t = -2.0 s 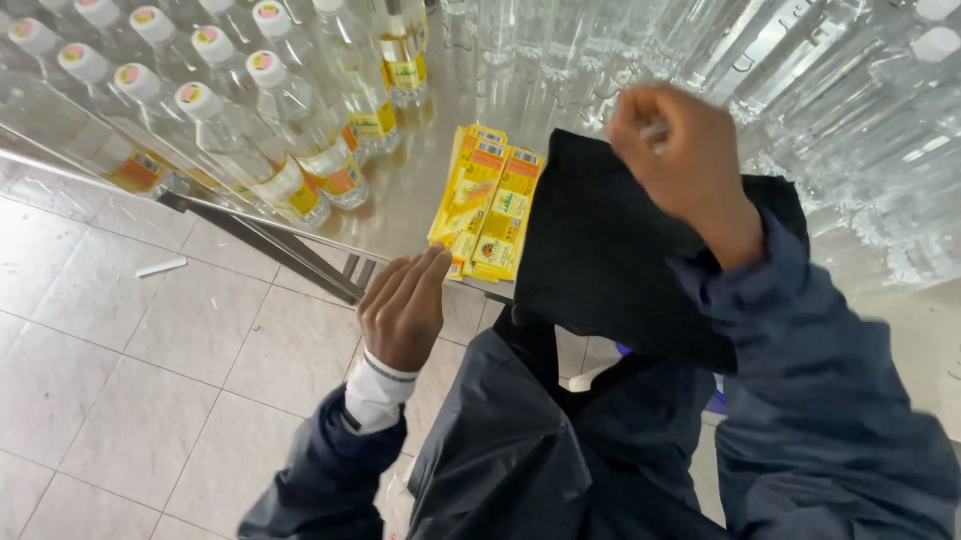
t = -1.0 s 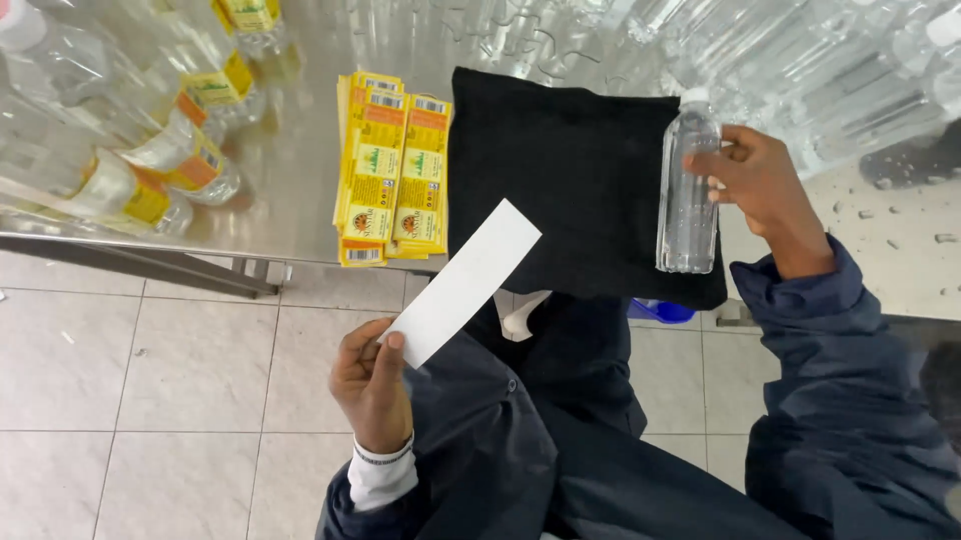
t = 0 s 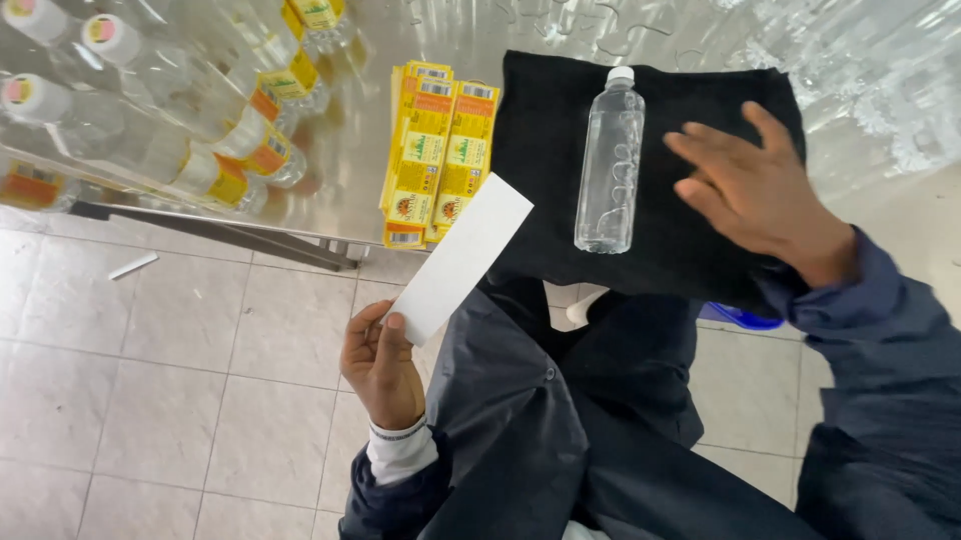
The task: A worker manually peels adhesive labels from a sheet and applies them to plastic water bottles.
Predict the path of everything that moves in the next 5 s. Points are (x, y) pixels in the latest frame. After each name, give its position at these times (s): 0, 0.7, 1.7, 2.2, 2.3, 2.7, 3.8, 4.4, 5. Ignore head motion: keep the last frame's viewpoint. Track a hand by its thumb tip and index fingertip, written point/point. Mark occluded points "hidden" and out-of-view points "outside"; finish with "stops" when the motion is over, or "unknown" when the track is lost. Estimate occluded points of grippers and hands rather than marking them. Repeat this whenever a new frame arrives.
clear plastic water bottle: (610, 165) (610, 165) (696, 164) (664, 190) stops
yellow adhesive label: (458, 260) (487, 258) (560, 237) (642, 212) (615, 210) (518, 225) (631, 306) (621, 334) (585, 328)
left hand: (394, 318)/(385, 305) (420, 306)/(412, 295) (471, 279)/(466, 266) (555, 286)/(552, 269) (580, 297)/(570, 273) (578, 303)/(570, 294) (634, 386)/(625, 314) (610, 378)/(624, 351) (611, 359)/(605, 345)
right hand: (683, 188)/(673, 136) (702, 228)/(710, 157) (659, 221)/(735, 161) (610, 286)/(628, 265) (612, 287)/(622, 269) (592, 307)/(615, 278) (635, 356)/(633, 349) (627, 357)/(633, 357) (625, 350)/(600, 338)

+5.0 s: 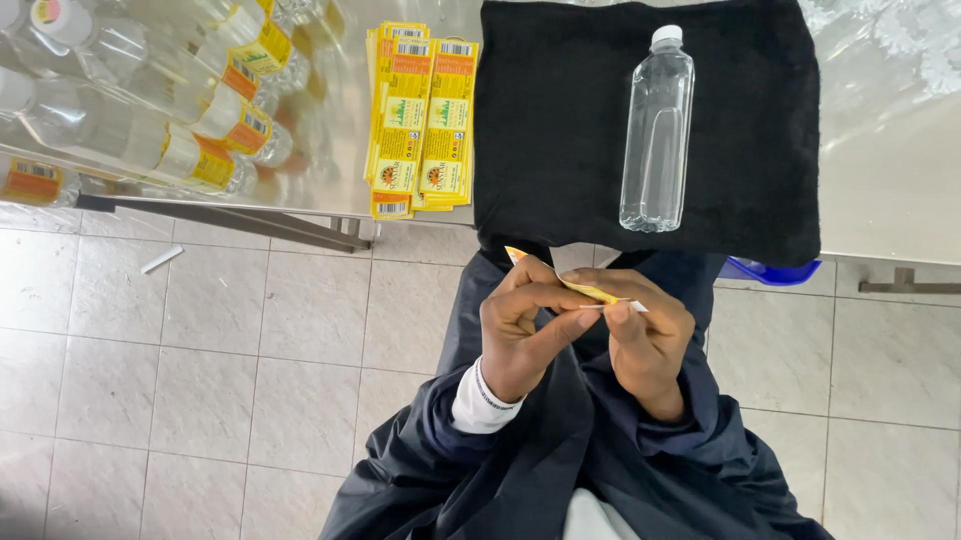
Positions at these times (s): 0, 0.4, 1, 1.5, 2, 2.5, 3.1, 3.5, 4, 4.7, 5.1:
clear plastic water bottle: (658, 135) (658, 135) (658, 135) (658, 135) (658, 135) (658, 135) (658, 135) (658, 135) (658, 135) (787, 118) (704, 281)
yellow adhesive label: (568, 282) (600, 306) (640, 311) (648, 352) (662, 204) (670, 195) (668, 200) (665, 204) (675, 193) (683, 167) (621, 321)
white label backing paper: (631, 306) (719, 298) hidden hidden hidden hidden hidden hidden hidden hidden hidden
left hand: (596, 312)/(590, 298) (540, 317)/(547, 306) (598, 355)/(631, 336) (605, 374)/(613, 364) (607, 207)/(586, 144) (623, 174)/(606, 132) (620, 178)/(608, 140) (620, 179)/(608, 143) (631, 184)/(624, 145) (691, 267)/(680, 204) (635, 264)/(712, 246)
right hand: (611, 302)/(587, 293) (775, 296)/(739, 306) (753, 273)/(767, 275) (672, 318)/(626, 295) (763, 201)/(779, 172) (760, 198)/(774, 164) (757, 205)/(769, 174) (747, 207)/(765, 173) (757, 160)/(788, 122) (801, 90)/(828, 91) (693, 306)/(773, 204)

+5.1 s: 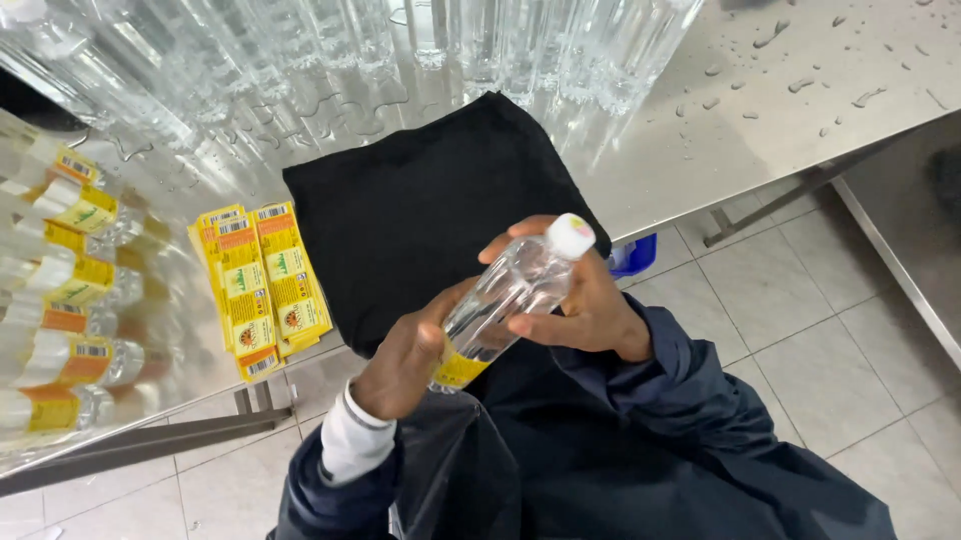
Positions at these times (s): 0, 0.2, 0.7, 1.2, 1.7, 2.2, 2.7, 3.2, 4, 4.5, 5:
clear plastic water bottle: (503, 305) (446, 302) (409, 291) (470, 316) (374, 324) (44, 303) (27, 301) stops
clear plastic water bottle: hidden hidden hidden hidden hidden hidden hidden hidden (133, 93) (460, 133) (392, 219)
yellow adhesive label: (458, 364) (473, 353) (465, 318) (483, 367) (431, 355) (91, 317) (100, 319) stops
yellow adhesive label: hidden hidden hidden hidden hidden hidden hidden (240, 288) (245, 283) (253, 269) (258, 275)
left hand: (429, 318)/(502, 277) (441, 315)/(419, 248) (378, 277)/(365, 255) (424, 340)/(439, 260) (390, 350)/(336, 315) (112, 287)/outside (174, 317)/(173, 308) (285, 342)/(268, 338) (201, 336)/(218, 337) (207, 334)/(221, 330) (210, 341)/(228, 338)
right hand: (507, 326)/(516, 232) (445, 334)/(438, 235) (459, 372)/(459, 323) (477, 383)/(482, 304) (422, 377)/(429, 325) (446, 364)/(445, 360) (449, 370)/(446, 366) (350, 210)/(350, 198) (87, 83)/(83, 6) (428, 81)/(432, 14) (379, 197)/(371, 169)

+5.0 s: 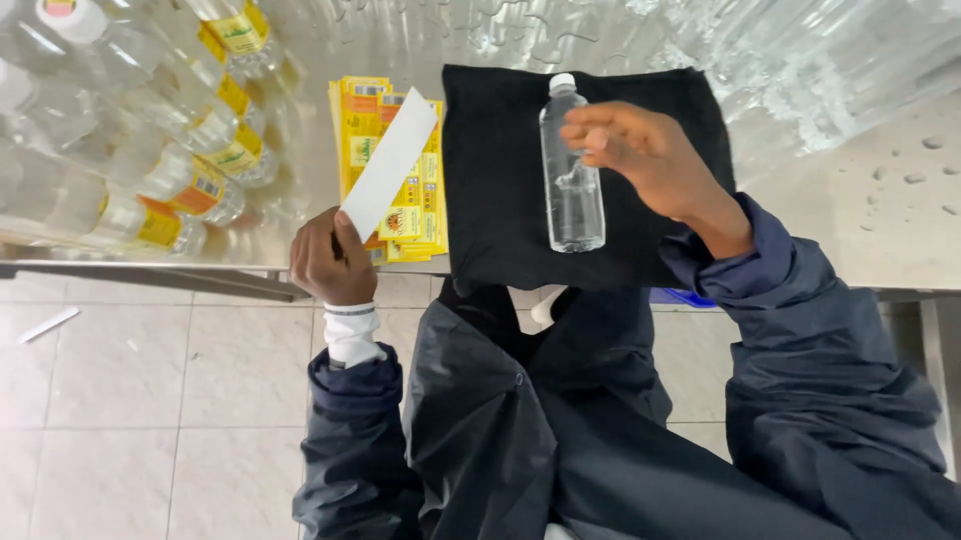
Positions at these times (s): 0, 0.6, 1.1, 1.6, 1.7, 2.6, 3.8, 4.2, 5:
clear plastic water bottle: (571, 170) (605, 159) (667, 167) (644, 189) stops
yellow adhesive label: (389, 165) (385, 159) (378, 161) (571, 164) (600, 172) (503, 240) (546, 257) (575, 253) (509, 295)
left hand: (336, 215)/(346, 217) (333, 211)/(345, 212) (331, 212)/(340, 214) (483, 261)/(504, 254) (534, 278)/(544, 271) (593, 305)/(594, 305) (616, 346)/(587, 325) (576, 372)/(560, 363) (529, 354)/(519, 336)
right hand: (590, 145)/(573, 108) (700, 181)/(687, 193) (651, 186)/(699, 131) (589, 271)/(591, 241) (603, 275)/(607, 252) (594, 306)/(598, 274) (616, 329)/(589, 323) (598, 341)/(576, 329) (552, 369)/(548, 324)

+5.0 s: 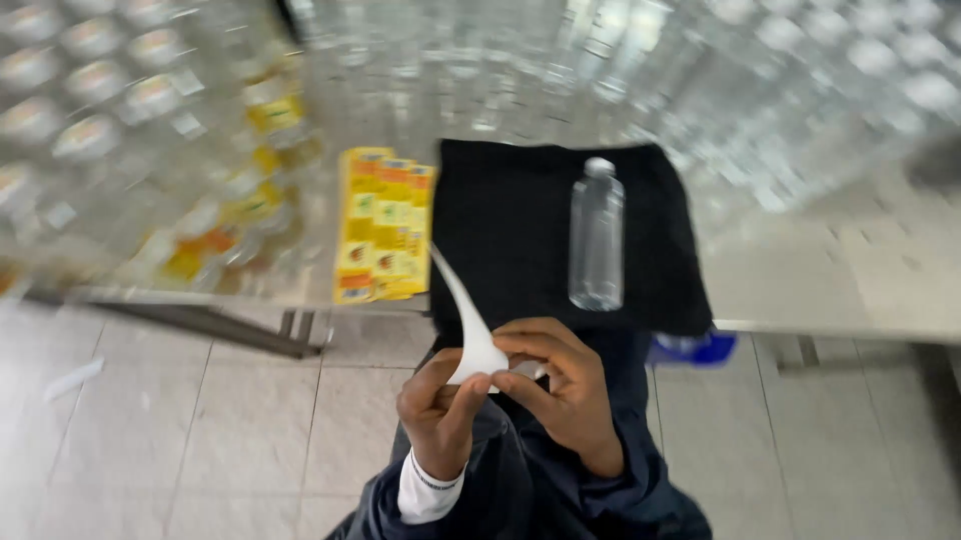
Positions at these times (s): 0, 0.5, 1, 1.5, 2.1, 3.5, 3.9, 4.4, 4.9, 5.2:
yellow adhesive label: (470, 322) (494, 341) (469, 303) (456, 313) (522, 301) (543, 333) (558, 355) (566, 358) (572, 365) (571, 365)
white label backing paper: hidden hidden hidden hidden hidden (575, 342) (607, 351) (636, 402) (639, 410) (646, 402)
left hand: (484, 374)/(478, 360) (516, 380)/(507, 389) (519, 373)/(512, 360) (530, 369)/(521, 353) (540, 384)/(531, 376) (550, 346)/(553, 342) (549, 368)/(552, 370) (606, 395)/(616, 391) (607, 408)/(609, 420) (602, 405)/(608, 414)
right hand: (495, 379)/(495, 341) (545, 374)/(531, 340) (537, 371)/(525, 338) (552, 358)/(525, 338) (566, 362)/(548, 352) (561, 356)/(547, 352) (630, 338)/(595, 338) (622, 398)/(588, 364) (628, 430)/(605, 380) (639, 397)/(600, 377)

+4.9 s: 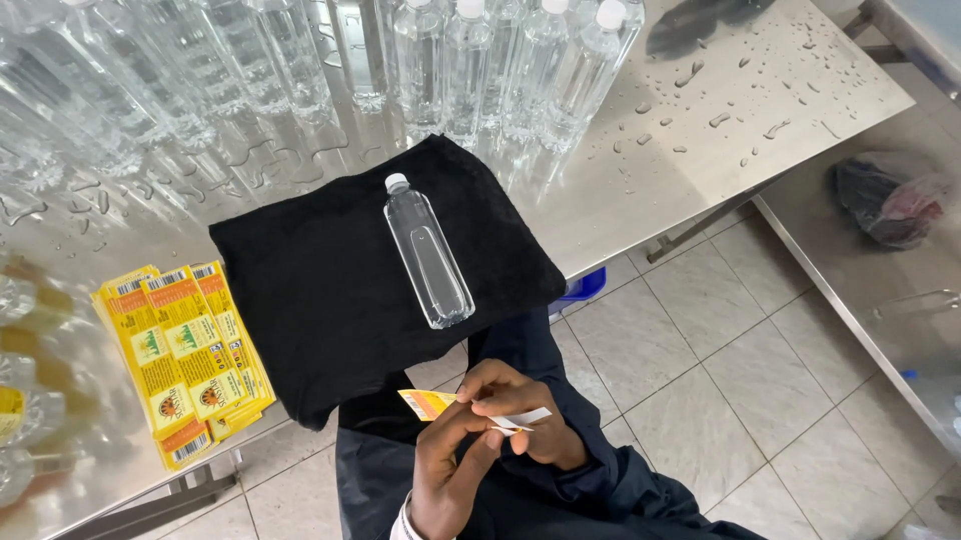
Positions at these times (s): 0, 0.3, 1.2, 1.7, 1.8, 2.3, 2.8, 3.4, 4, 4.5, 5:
yellow adhesive label: (447, 408) (449, 405) (445, 398) (463, 398) (486, 391) (454, 386) (498, 369) (506, 411) (474, 410) (457, 368) (446, 289)
white label backing paper: (522, 418) (528, 402) (508, 381) (520, 376) (540, 368) (595, 296) hidden hidden hidden hidden hidden
left hand: (498, 429)/(508, 434) (492, 428)/(505, 428) (471, 422)/(482, 412) (475, 416)/(484, 403) (465, 417)/(474, 403) (400, 421)/(411, 409) (435, 446)/(458, 435) (452, 495)/(454, 468) (424, 439)/(415, 426) (403, 401)/(383, 392) (402, 318)/(371, 310)
right hand: (522, 443)/(481, 408) (521, 399)/(479, 404) (531, 366)/(482, 372) (541, 366)/(500, 367) (557, 355)/(515, 362) (614, 293)/(594, 304) (549, 325)/(532, 332) (546, 366)/(530, 370) (535, 393)/(512, 380) (527, 358)/(533, 370) (503, 252)/(518, 294)

